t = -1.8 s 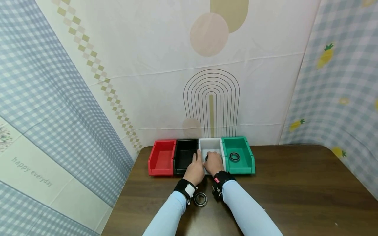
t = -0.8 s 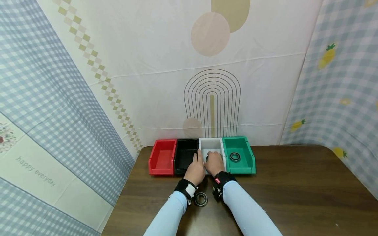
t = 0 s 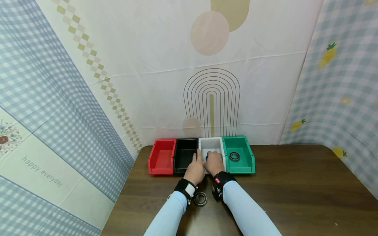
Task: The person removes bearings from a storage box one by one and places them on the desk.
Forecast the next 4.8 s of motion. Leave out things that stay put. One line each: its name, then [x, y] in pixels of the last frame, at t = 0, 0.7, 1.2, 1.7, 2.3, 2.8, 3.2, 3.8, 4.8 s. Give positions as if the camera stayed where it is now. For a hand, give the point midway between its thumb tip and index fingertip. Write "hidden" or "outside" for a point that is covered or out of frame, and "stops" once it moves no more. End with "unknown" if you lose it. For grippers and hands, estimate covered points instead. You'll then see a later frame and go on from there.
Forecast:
metal ball bearing with black seal: [207, 157] [207, 158] [207, 158] [207, 157] [207, 157] [207, 157] [207, 157] [209, 160] [216, 178]
right hand: [207, 158] [207, 158] [207, 157] [207, 157] [207, 157] [207, 156] [208, 157] [209, 159] [216, 178]

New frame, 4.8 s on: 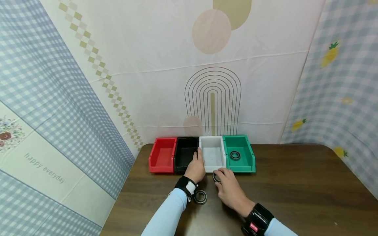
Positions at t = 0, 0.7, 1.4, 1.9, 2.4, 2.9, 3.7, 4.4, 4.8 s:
metal ball bearing with black seal: [217, 177] [223, 193] [222, 197] stops
right hand: [216, 177] [220, 193] [221, 198] stops

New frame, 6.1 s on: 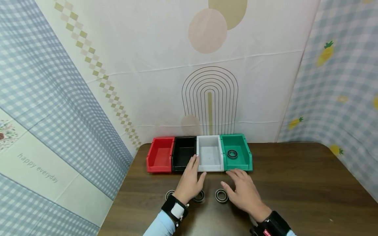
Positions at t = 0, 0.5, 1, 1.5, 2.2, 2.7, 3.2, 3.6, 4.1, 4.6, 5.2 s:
left hand: [203, 164] [204, 176] [206, 177] [211, 175] [221, 165] [223, 158] [225, 154] [227, 152] stops
right hand: [225, 177] [232, 178] [233, 178] [234, 178] [238, 177] [241, 178] [239, 179] [238, 180] [239, 180] [239, 181] [237, 173]

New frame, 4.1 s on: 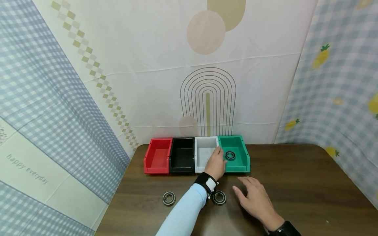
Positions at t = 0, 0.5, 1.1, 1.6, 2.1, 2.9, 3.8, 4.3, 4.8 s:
right hand: [237, 182] [237, 182] [235, 174] [233, 166] [233, 161] [229, 156] stops

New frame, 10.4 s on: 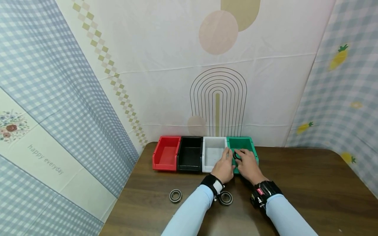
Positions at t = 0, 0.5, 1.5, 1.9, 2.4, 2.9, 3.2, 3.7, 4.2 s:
metal ball bearing with black seal: [238, 156] [239, 157] [243, 168] [249, 176] [251, 188] [253, 195] [253, 196] [253, 199] [253, 200]
right hand: [237, 154] [238, 156] [242, 167] [246, 175] [249, 188] [250, 195] [250, 197] [250, 199] [251, 200]

